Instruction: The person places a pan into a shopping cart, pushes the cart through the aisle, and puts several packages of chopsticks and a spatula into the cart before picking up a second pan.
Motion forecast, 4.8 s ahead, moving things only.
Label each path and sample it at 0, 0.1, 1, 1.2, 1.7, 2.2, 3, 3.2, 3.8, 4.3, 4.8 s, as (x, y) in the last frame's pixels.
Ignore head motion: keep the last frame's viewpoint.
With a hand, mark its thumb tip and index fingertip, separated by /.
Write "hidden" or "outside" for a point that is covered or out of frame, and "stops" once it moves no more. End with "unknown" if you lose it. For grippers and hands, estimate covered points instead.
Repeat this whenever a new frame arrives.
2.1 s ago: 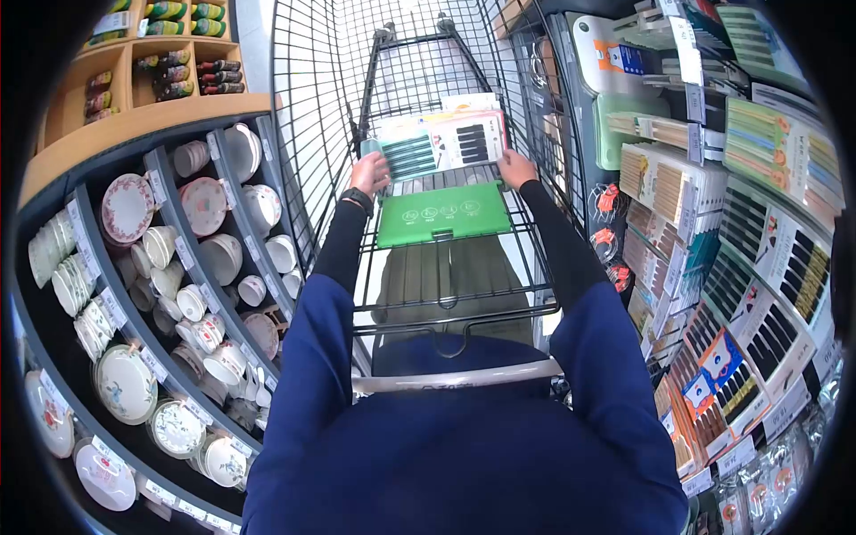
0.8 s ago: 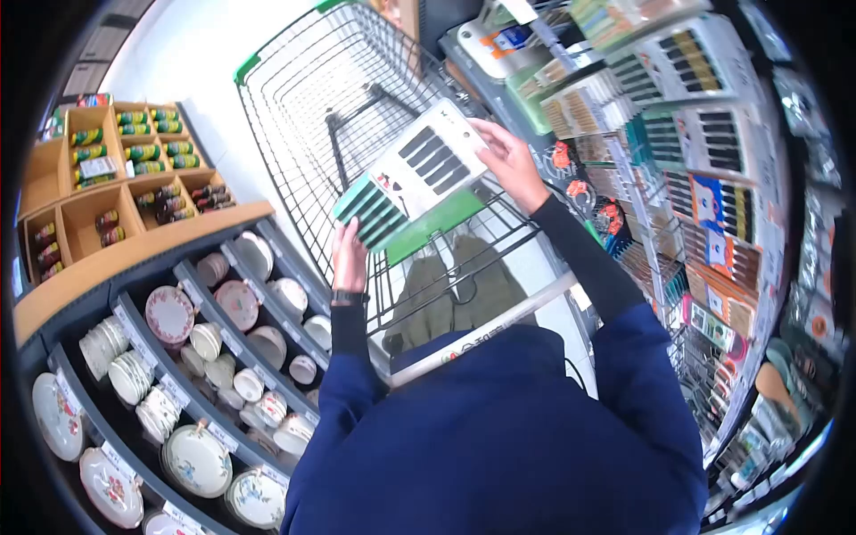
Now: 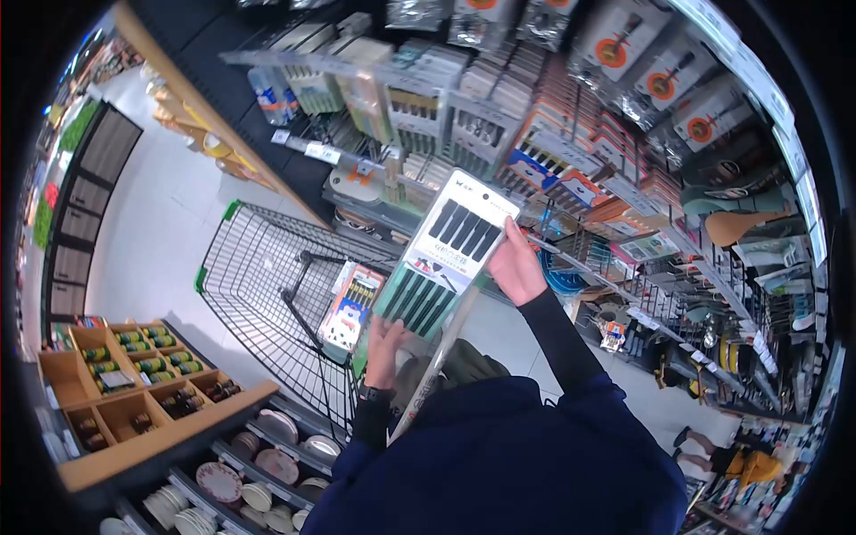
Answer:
green and white pack of black chopsticks: (440, 262) (460, 248) (469, 199) (467, 192) (466, 173) (465, 169) (468, 148) stops
wire shopping cart with green trim: (314, 308) (314, 308) (314, 308) (314, 308) (314, 308) (314, 308) (314, 308) (314, 308) (313, 293) (318, 329) (333, 353)
left hand: (399, 322)/(392, 304) (406, 308)/(392, 291) (439, 252)/(418, 239) (444, 243)/(418, 230) (446, 216)/(424, 209) (450, 210)/(428, 205) (454, 197)/(436, 192) (420, 237)/(410, 228) (354, 356)/(351, 357) (361, 367)/(362, 369) (394, 395)/(391, 397)
right hand: (511, 218)/(490, 209) (530, 212)/(508, 202) (531, 156)/(514, 145) (524, 150)/(508, 141) (522, 137)/(511, 123) (521, 136)/(507, 122) (517, 191)/(513, 190) (485, 245)/(481, 248) (399, 335)/(382, 318) (407, 345)/(385, 332) (436, 376)/(416, 363)

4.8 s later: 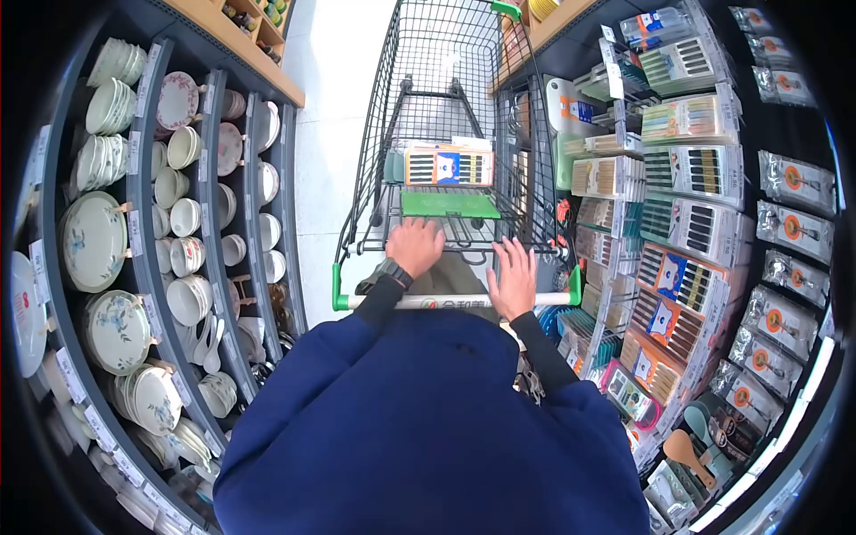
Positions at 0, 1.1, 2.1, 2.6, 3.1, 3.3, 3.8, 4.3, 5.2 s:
blue bear pack of black and gold chopsticks: (448, 167) (448, 167) (454, 171) (494, 174) (615, 259) (621, 273) (652, 271) (664, 270) (663, 274)
wire shopping cart with green trim: (451, 147) (483, 159) stops
left hand: (440, 233)/(430, 230) (414, 197)/(406, 188) (413, 170)/(409, 173) (432, 159)/(425, 160) (566, 212)/(563, 194) (576, 216)/(574, 199) (601, 233)/(598, 219) (609, 248)/(600, 225) (625, 276)/(616, 258)
right hand: (491, 269)/(497, 244) (487, 198)/(487, 204) (489, 183)/(491, 179) (537, 201)/(545, 195) (627, 318)/(640, 312) (630, 340)/(647, 331) (671, 331)/(675, 318) (700, 326)/(703, 310) (698, 316)/(690, 305)

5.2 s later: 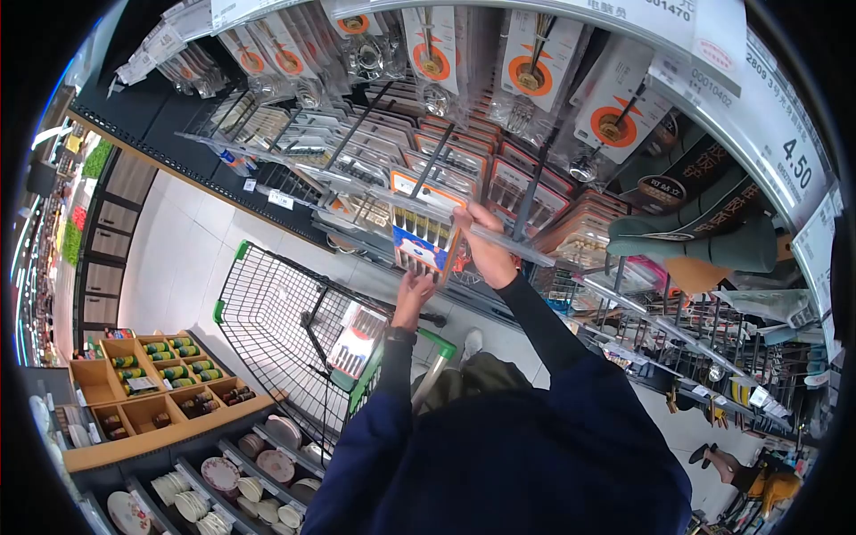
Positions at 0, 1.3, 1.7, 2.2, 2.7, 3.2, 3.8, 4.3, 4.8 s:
blue bear pack of black and gold chopsticks: (424, 231) (441, 200) stops
orange bear pack of dark brown chopsticks: (356, 341) (356, 341) (356, 341) (356, 341) (356, 341) (356, 341) (383, 359) (380, 364) (361, 379)
wire shopping cart with green trim: (328, 337) (331, 347) (323, 368) (338, 387) (360, 370) stops
left hand: (428, 274)/(420, 267) (347, 419)/(343, 416) (346, 431)/(346, 426) (365, 445)/(361, 441) (383, 449)/(378, 447) (356, 416)/(353, 413) (376, 387)/(368, 389) (372, 388)/(369, 391) (358, 401)/(363, 398)
right hand: (455, 212)/(447, 216) (391, 401)/(379, 395) (389, 407)/(372, 397) (406, 418)/(391, 411) (397, 407)/(395, 400) (399, 363)/(403, 358) (412, 334)/(411, 322) (407, 335)/(407, 325) (377, 363)/(371, 356)

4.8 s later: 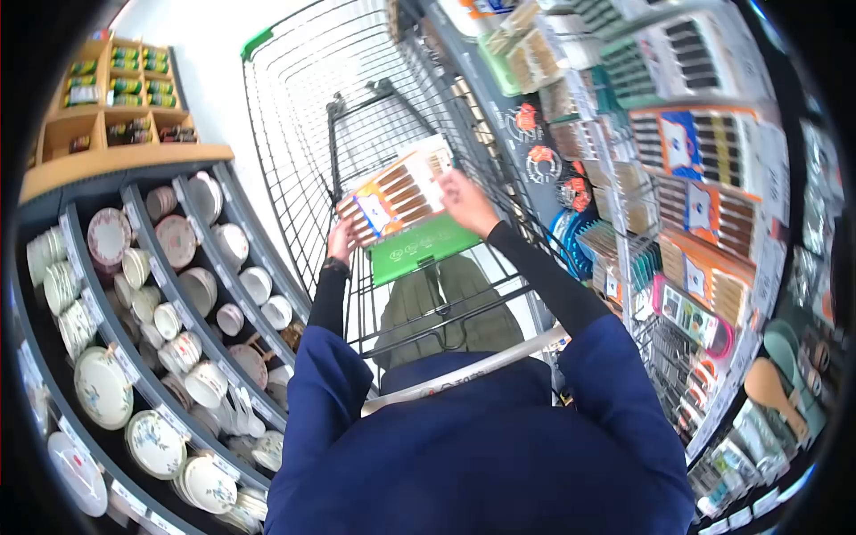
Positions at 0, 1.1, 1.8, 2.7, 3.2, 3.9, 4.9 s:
orange bear pack of dark brown chopsticks: (395, 198) (650, 308) (687, 266) (695, 252) (700, 219) stops
wire shopping cart with green trim: (395, 181) (395, 181) (395, 181) (395, 181) (395, 181) (413, 190) (394, 278)
left hand: (349, 219)/(353, 217) (569, 269)/(574, 237) (608, 270)/(603, 263) (637, 268)/(634, 269) (649, 289)/(642, 258) (423, 324)/(412, 318) (441, 378)/(427, 371)
right hand: (441, 196)/(440, 183) (677, 372)/(694, 346) (750, 320)/(752, 292) (765, 299)/(762, 271) (687, 318)/(691, 303) (543, 328)/(550, 304) (548, 369)/(543, 366)

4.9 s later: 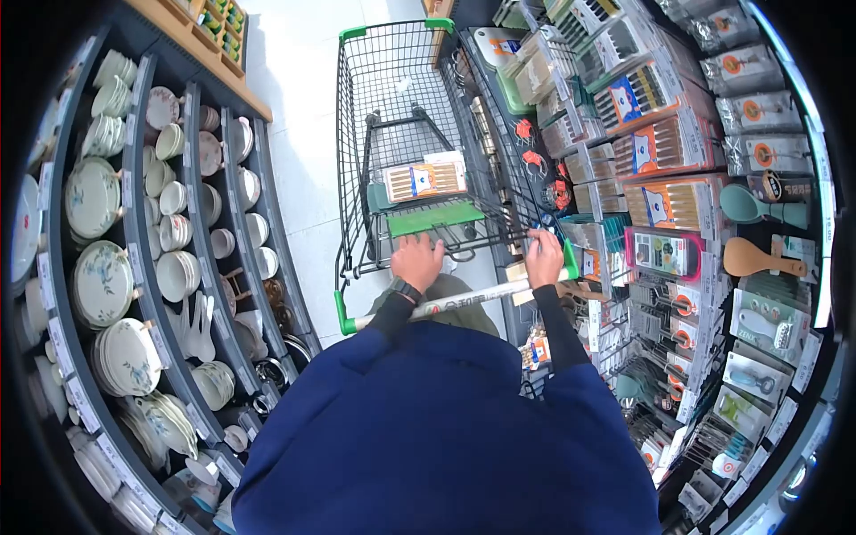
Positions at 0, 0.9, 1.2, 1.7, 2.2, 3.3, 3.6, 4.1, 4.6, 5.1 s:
orange bear pack of light wooden chopsticks: (423, 179) (423, 179) (423, 179) (423, 179) (438, 188) (463, 171) (548, 154) (645, 208) stops
wire shopping cart with green trim: (417, 160) (449, 163) (464, 162) (455, 168) stops
left hand: (440, 242)/(427, 241) (466, 260)/(455, 256) (468, 256)/(454, 248) (397, 208)/(391, 209) (412, 200)/(398, 195) (409, 175)/(413, 175) (483, 156)/(485, 153) (601, 218)/(600, 222) stops
right hand: (538, 239)/(533, 236) (499, 234)/(498, 230) (492, 209)/(489, 204) (480, 200)/(480, 200) (468, 193)/(474, 182) (512, 171)/(508, 160) (618, 177)/(613, 162) (699, 231)/(697, 217) (708, 235)/(704, 218) (704, 237)/(704, 220)

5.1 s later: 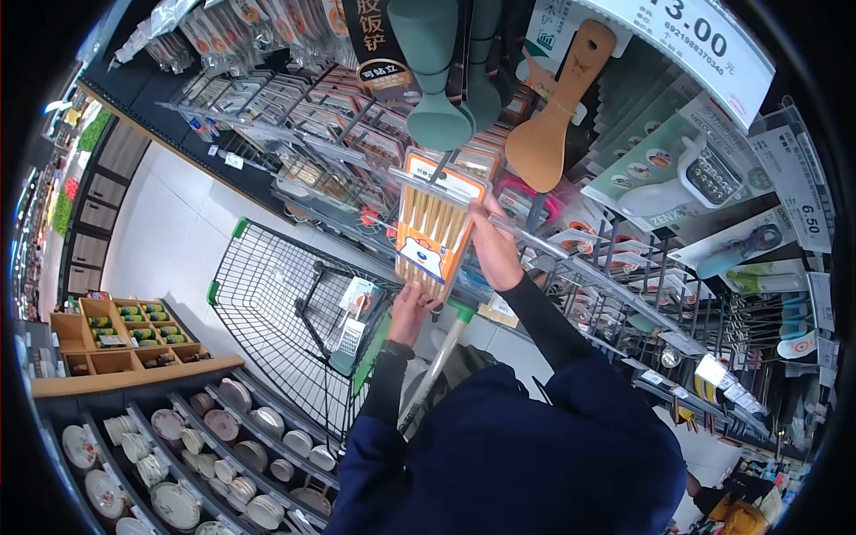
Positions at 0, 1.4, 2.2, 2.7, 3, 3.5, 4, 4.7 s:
orange bear pack of light wooden chopsticks: (435, 230) (448, 192) (448, 192) (448, 192) (448, 192) (448, 192) (448, 192) hidden
wire shopping cart with green trim: (321, 310) (315, 359) (355, 404) (408, 404) (436, 417) (461, 449) (474, 447) (471, 412)
left hand: (416, 283)/(425, 282) (346, 420)/(346, 412) (409, 438)/(405, 438) (455, 450)/(449, 447) (483, 464)/(478, 461) (521, 476)/(514, 476) (543, 475)/(534, 473) (478, 421)/(471, 419)
right hand: (472, 203)/(461, 181) (394, 367)/(393, 362) (439, 409)/(434, 403) (476, 439)/(473, 429) (500, 449)/(499, 443) (536, 458)/(534, 454) (558, 461)/(554, 455) (485, 388)/(484, 384)

